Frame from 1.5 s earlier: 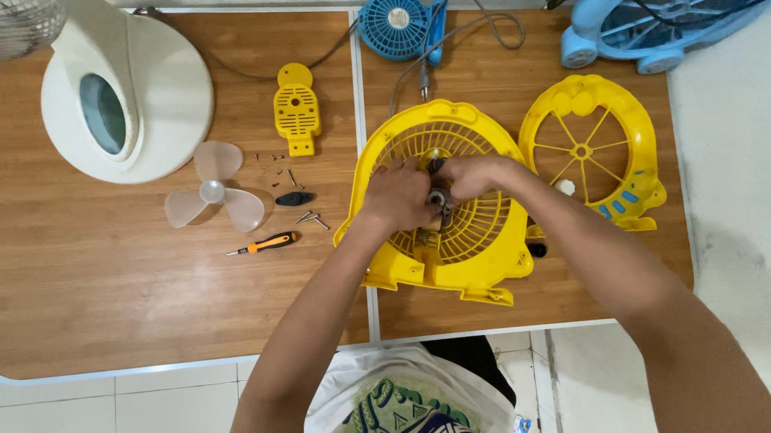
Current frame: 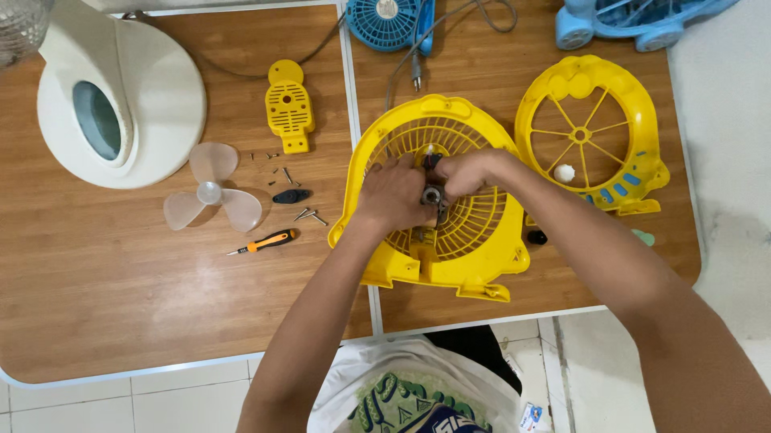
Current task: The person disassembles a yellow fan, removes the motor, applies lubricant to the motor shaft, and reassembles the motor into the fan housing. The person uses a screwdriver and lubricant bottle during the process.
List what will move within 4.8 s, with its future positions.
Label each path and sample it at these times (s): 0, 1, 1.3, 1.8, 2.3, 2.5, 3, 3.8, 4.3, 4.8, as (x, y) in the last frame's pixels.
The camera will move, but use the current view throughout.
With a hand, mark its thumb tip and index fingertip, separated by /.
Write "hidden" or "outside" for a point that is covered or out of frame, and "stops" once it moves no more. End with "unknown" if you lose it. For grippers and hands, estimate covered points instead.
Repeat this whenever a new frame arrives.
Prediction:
left hand: (431, 217)/(415, 189) (429, 212)/(421, 180) (432, 217)/(418, 191) (431, 218)/(415, 194) (431, 218)/(417, 190) (428, 218)/(416, 191) (431, 222)/(422, 193) (422, 210)/(421, 207) (425, 212)/(421, 206) (410, 196)/(410, 189)

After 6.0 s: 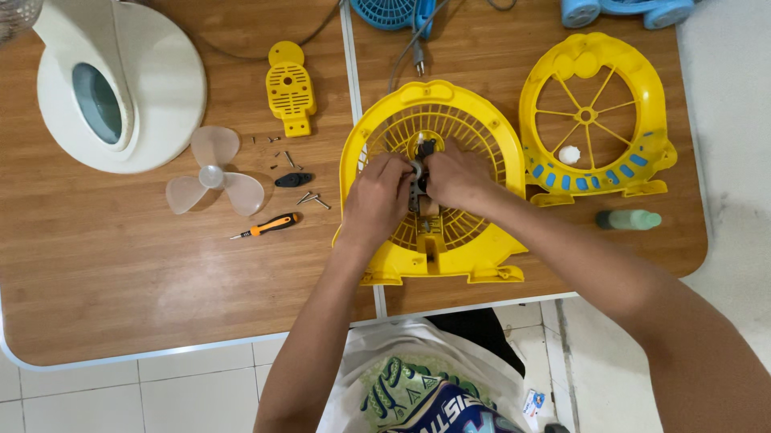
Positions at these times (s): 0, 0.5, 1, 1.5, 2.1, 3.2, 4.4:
right hand: (434, 187)/(434, 180) (432, 186)/(429, 176) (434, 185)/(433, 166) (434, 202)/(431, 176) (435, 182)/(428, 163) (434, 185)/(434, 171) (437, 180)/(439, 173)

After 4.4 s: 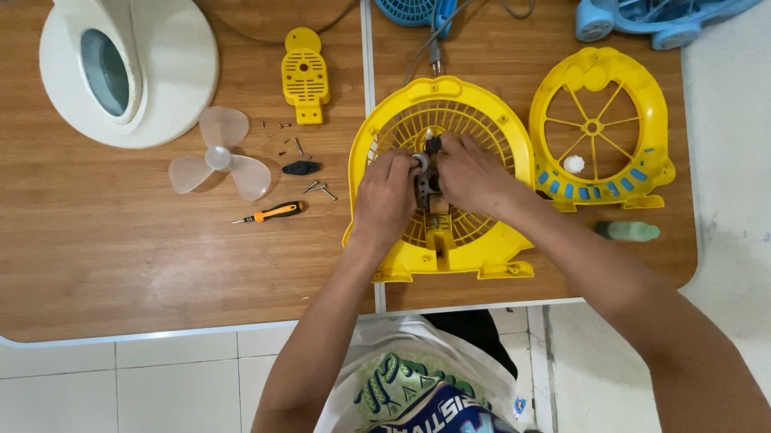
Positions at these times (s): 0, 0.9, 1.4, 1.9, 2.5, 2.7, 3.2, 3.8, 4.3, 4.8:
metal fan motor: (428, 184) (433, 190) (437, 191) stops
left hand: (413, 170)/(411, 164) (411, 188)/(421, 179) (419, 190)/(421, 185) (435, 200)/(442, 184) (440, 206)/(429, 172) (441, 210)/(425, 177) (440, 212)/(428, 173) (442, 204)/(430, 172) stops
right hand: (445, 179)/(448, 172) (444, 182)/(446, 170) (455, 198)/(451, 179) (449, 198)/(445, 183) (454, 196)/(446, 183) (458, 196)/(451, 185) (450, 197)/(441, 179) (448, 199)/(445, 186) (456, 201)/(455, 191) (448, 205)/(439, 178)

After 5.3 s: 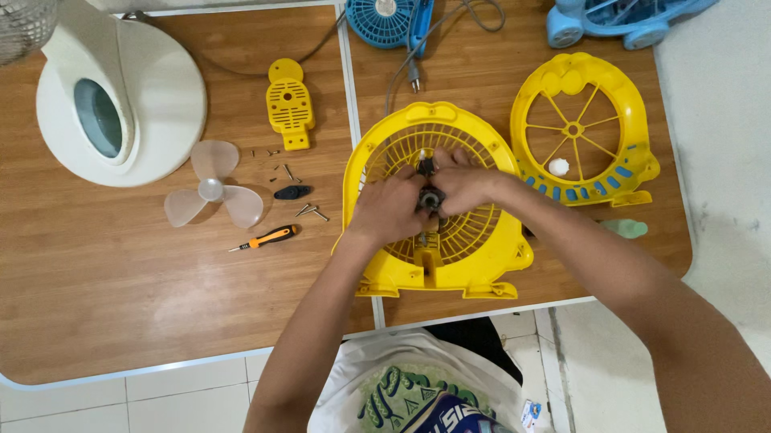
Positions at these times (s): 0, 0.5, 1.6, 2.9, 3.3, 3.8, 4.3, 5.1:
left hand: (429, 222)/(418, 192) (425, 219)/(419, 184) (422, 220)/(427, 187) (427, 194)/(434, 190) (425, 192)/(433, 182) (406, 192)/(418, 175) (400, 205)/(404, 191) (414, 203)/(409, 192)
right hand: (442, 217)/(440, 204) (430, 229)/(441, 202) (448, 207)/(436, 182) (445, 196)/(444, 187) (441, 194)/(434, 177) (444, 207)/(441, 202) (441, 212)/(431, 194) (428, 202)/(429, 203)

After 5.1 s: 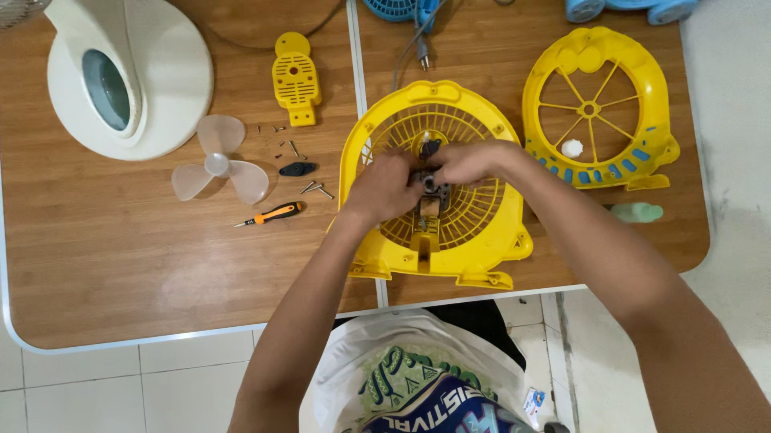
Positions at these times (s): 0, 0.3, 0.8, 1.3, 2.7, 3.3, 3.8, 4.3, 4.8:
left hand: (418, 184)/(413, 172) (415, 188)/(416, 175) (416, 188)/(418, 171) (420, 185)/(417, 169) (427, 190)/(429, 176) (424, 179)/(426, 168) (425, 181)/(423, 168) (421, 164)/(424, 160) (425, 164)/(426, 165)
right hand: (433, 183)/(435, 184) (429, 165)/(437, 181) (429, 166)/(437, 175) (428, 165)/(427, 170) (453, 198)/(441, 180) (454, 184)/(431, 167) (437, 217)/(442, 176) (442, 218)/(442, 171) (437, 216)/(442, 169)

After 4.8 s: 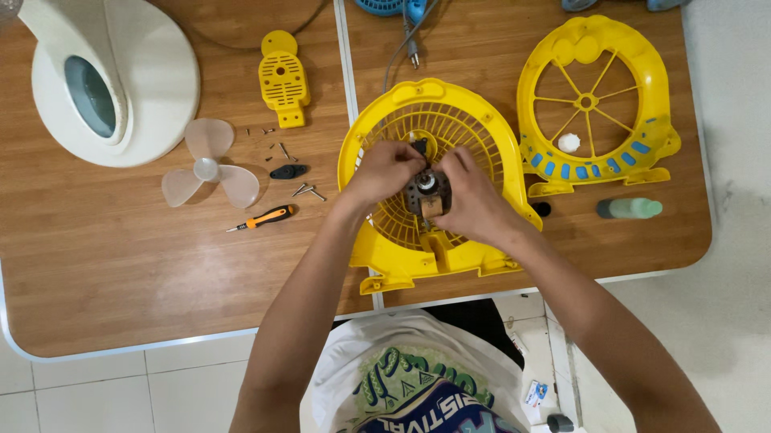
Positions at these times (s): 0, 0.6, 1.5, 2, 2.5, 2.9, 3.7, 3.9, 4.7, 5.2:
metal fan motor: (428, 192) (433, 187) (436, 181) (445, 169) (445, 164) (445, 154) (446, 134) (445, 134) (436, 170) (428, 176)
left hand: (421, 163)/(422, 165) (421, 152)/(420, 164) (428, 150)/(424, 160) (430, 133)/(428, 144) (430, 134)/(431, 145) (431, 130)/(428, 131) (428, 117)/(425, 122) (428, 116)/(425, 123) (421, 127)/(423, 132) (412, 132)/(413, 135)
right hand: (433, 217)/(438, 169) (429, 216)/(441, 163) (432, 213)/(443, 161) (446, 200)/(455, 146) (448, 196)/(455, 140) (446, 189)/(446, 127) (456, 165)/(458, 117) (455, 163)/(456, 116) (430, 202)/(439, 146) (423, 206)/(429, 152)

